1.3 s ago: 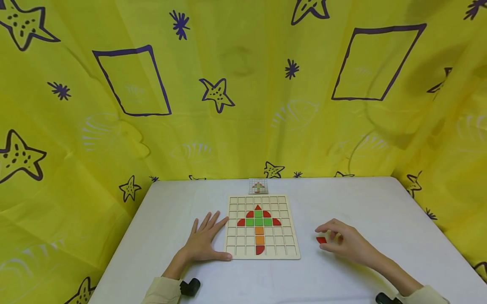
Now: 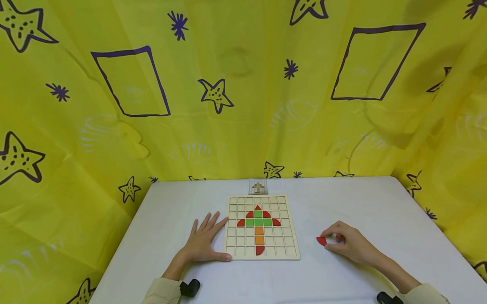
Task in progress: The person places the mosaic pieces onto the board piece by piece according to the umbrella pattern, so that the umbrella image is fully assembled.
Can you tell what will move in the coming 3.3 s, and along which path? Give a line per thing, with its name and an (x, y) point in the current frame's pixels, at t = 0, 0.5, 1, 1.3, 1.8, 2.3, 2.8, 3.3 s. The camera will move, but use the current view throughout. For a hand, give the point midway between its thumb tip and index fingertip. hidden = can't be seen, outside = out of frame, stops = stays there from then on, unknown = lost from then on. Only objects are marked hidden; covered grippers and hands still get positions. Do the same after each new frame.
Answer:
red quarter-circle mosaic piece: (322, 241) (308, 233) (282, 235) (269, 239) (253, 246) (250, 248) (250, 249) hidden
right hand: (327, 243) (314, 236) (287, 238) (273, 242) (257, 249) stops

